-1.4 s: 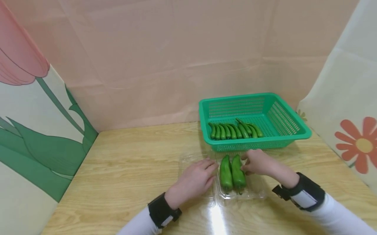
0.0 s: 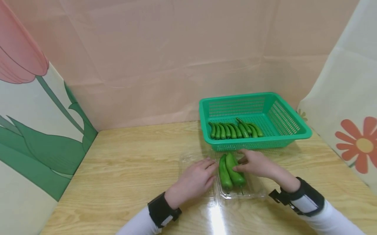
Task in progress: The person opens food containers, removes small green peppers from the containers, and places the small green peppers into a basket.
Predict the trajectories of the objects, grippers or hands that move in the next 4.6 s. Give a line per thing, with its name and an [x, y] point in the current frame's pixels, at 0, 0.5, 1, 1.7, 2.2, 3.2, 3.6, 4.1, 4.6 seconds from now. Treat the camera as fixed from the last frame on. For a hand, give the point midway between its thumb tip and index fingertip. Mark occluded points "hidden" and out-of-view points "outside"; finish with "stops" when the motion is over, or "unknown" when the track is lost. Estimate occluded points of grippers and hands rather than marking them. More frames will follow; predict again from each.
large green pepper: [234, 170] [236, 173] [235, 173] [233, 170] [233, 170] [237, 166] [238, 164] [242, 148] hidden
right hand: [245, 160] [245, 162] [244, 165] [241, 160] [239, 163] [243, 160] [244, 156] [249, 141] unknown

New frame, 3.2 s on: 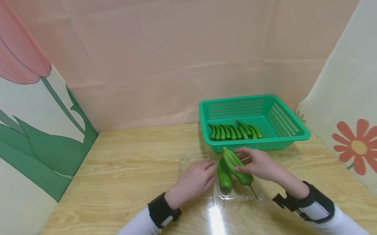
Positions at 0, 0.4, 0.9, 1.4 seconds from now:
large green pepper: [237, 167] [239, 164] [242, 148] hidden
right hand: [243, 161] [244, 157] [249, 142] unknown

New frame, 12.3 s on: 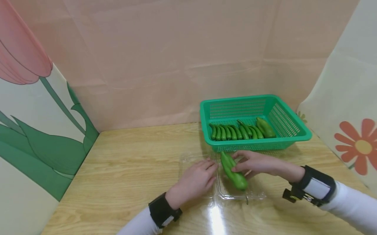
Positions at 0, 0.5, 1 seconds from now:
large green pepper: [233, 172] [242, 157] [248, 132]
right hand: [242, 165] [251, 150] [257, 126]

